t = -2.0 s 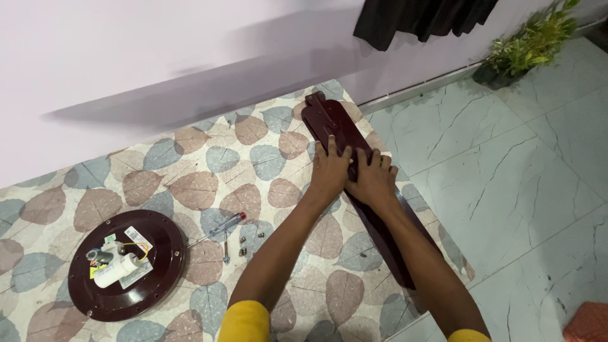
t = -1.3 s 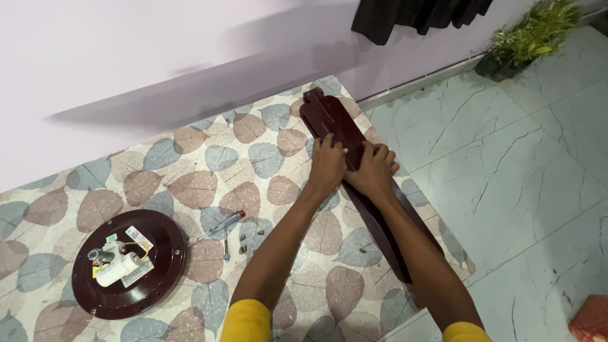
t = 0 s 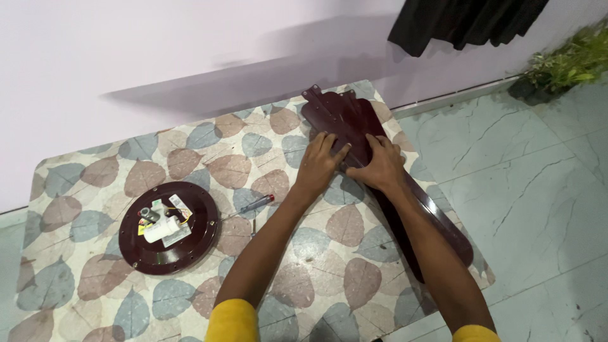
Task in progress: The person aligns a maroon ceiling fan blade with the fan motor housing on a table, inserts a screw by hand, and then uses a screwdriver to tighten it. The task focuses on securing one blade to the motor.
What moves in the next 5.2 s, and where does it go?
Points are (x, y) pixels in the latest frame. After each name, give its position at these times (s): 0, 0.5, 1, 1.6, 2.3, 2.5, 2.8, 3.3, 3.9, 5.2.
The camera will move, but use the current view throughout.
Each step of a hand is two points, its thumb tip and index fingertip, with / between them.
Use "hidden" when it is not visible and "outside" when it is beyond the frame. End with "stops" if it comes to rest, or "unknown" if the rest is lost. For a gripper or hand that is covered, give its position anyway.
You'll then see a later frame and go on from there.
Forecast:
maroon fan blade: (385, 171) (346, 172) (319, 172) (292, 171) (292, 173) (292, 172) (295, 172) stops
round maroon fan motor housing: (169, 227) (169, 227) (169, 227) (169, 227) (169, 227) (169, 227) (169, 227) (169, 227) (148, 222) (158, 212)
left hand: (335, 159)/(349, 143) (299, 170)/(306, 155) (276, 186)/(274, 169) (269, 194)/(260, 178) (263, 196)/(257, 179) (255, 202)/(251, 176) (250, 205)/(234, 174) (216, 203)/(205, 177) (195, 205)/(210, 173) (120, 180)/(115, 198)
right hand: (351, 175)/(371, 134) (320, 189)/(323, 139) (288, 195)/(283, 149) (281, 201)/(260, 160) (275, 204)/(248, 157) (266, 207)/(238, 154) (256, 202)/(233, 154) (248, 208)/(230, 159) (253, 212)/(231, 163) (251, 215)/(216, 169)

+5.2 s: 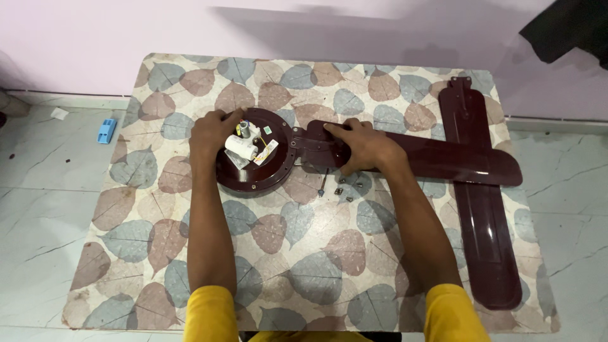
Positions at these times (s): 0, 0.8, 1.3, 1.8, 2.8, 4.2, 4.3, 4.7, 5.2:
round maroon fan motor housing: (254, 150) (256, 131) (258, 123) stops
small metal screw: hidden hidden (294, 158) (294, 158) (295, 129) hidden hidden hidden hidden
left hand: (243, 110)/(230, 125) (240, 94)/(232, 109) (236, 82)/(227, 94) (240, 86)/(229, 72) (298, 142)/(298, 130) (302, 144)/(298, 130) (302, 144)/(298, 130) (301, 145)/(298, 130) (296, 146)/(297, 130)
right hand: (348, 181)/(327, 126) (348, 179)/(330, 126) (349, 174)/(331, 121) (347, 171)/(330, 120) (341, 172)/(330, 120) (341, 170)/(329, 120) (341, 170)/(329, 119) (342, 170)/(329, 119) (325, 167)/(315, 118)

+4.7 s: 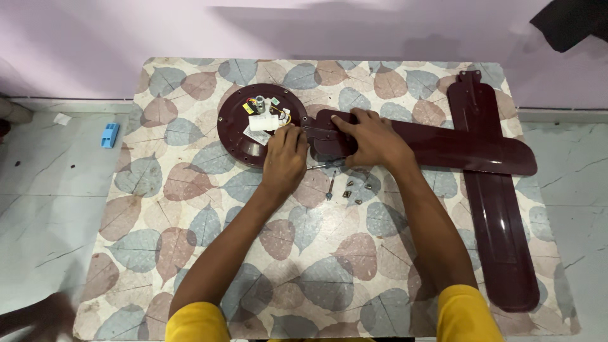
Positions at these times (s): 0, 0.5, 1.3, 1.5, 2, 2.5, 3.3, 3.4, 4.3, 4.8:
right hand: (350, 171)/(335, 118) (333, 167)/(320, 118) (328, 165)/(315, 117) (332, 166)/(310, 120) (333, 168)/(311, 122) stops

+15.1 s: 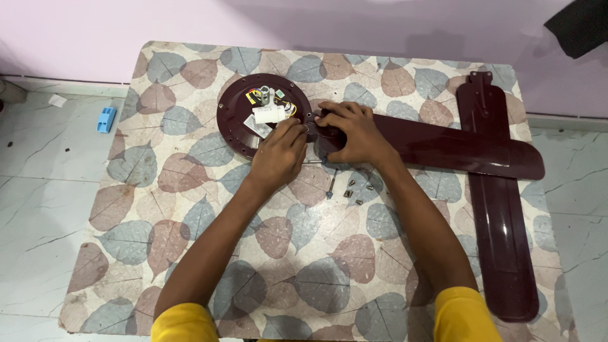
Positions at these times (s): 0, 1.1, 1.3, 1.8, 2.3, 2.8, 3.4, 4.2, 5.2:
right hand: (332, 164)/(319, 126) (333, 164)/(319, 125) (333, 164)/(319, 124) (333, 164)/(319, 125) (332, 164)/(319, 125) (331, 164)/(319, 125) (327, 162)/(319, 124) (320, 165)/(316, 114) (326, 165)/(317, 118)

